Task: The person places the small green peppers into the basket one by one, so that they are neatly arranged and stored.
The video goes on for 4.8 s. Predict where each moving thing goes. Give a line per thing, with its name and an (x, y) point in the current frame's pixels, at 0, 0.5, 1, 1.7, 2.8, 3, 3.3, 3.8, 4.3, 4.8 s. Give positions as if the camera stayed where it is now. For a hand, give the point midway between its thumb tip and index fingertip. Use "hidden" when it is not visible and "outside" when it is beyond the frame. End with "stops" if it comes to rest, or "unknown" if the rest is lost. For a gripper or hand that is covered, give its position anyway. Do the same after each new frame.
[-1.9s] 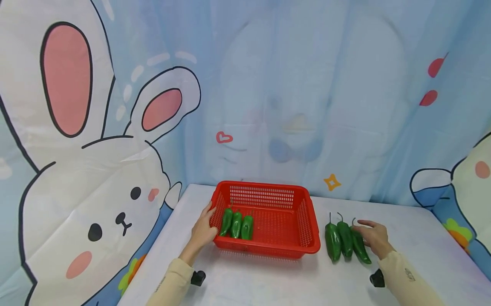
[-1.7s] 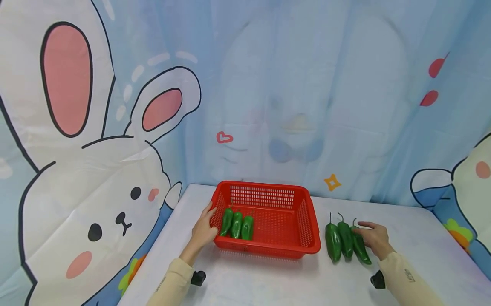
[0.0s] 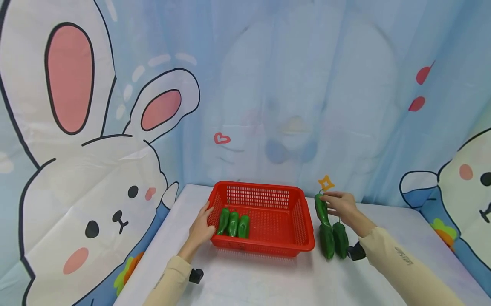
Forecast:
slender green pepper: (322, 210) (301, 209) (279, 214) (261, 224) (254, 231) (253, 230) (252, 231) (256, 229) stops
right hand: (334, 194) (314, 192) (291, 197) (274, 206) (268, 217) (268, 217) (266, 216) (270, 213) (277, 198) (286, 192)

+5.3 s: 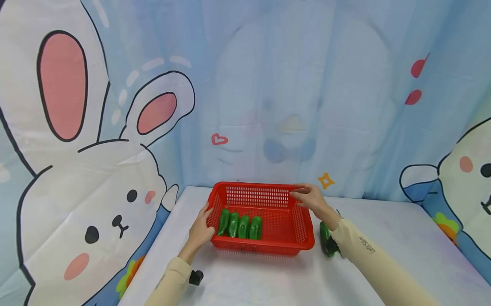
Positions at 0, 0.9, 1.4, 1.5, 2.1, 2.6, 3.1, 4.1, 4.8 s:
green pepper with curved stem: (340, 236) (340, 236) (342, 239) (343, 240) (347, 238) (345, 239) (344, 239) (329, 213) (293, 207)
right hand: (304, 188) (345, 199) (341, 210) (340, 211) (360, 213) (355, 219) (354, 222) (342, 197) (305, 192)

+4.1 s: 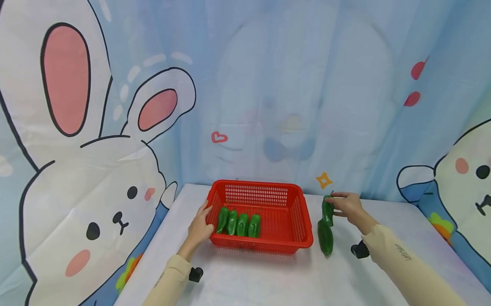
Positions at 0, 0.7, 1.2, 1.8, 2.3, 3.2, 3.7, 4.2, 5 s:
green pepper with curved stem: (328, 212) (292, 206) (275, 213) (271, 225) (269, 228) (267, 224) stops
right hand: (340, 196) (303, 191) (287, 199) (283, 209) (281, 213) (281, 208) (293, 196) (311, 190) (333, 206)

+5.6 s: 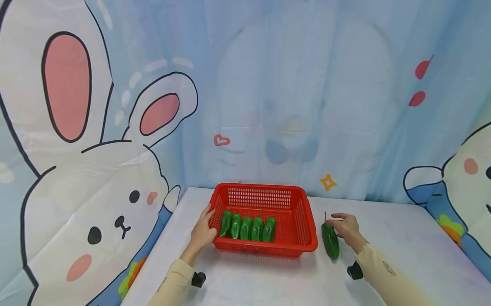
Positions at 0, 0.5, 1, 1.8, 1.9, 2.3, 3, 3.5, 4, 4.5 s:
plump green pepper with straight stem: (331, 241) (331, 241) (330, 233) (317, 209) (310, 207) (292, 206) (282, 217) (282, 224) (284, 231) (282, 232)
right hand: (341, 217) (340, 222) (343, 216) (333, 194) (325, 192) (307, 191) (296, 201) (294, 209) (294, 218) (295, 220)

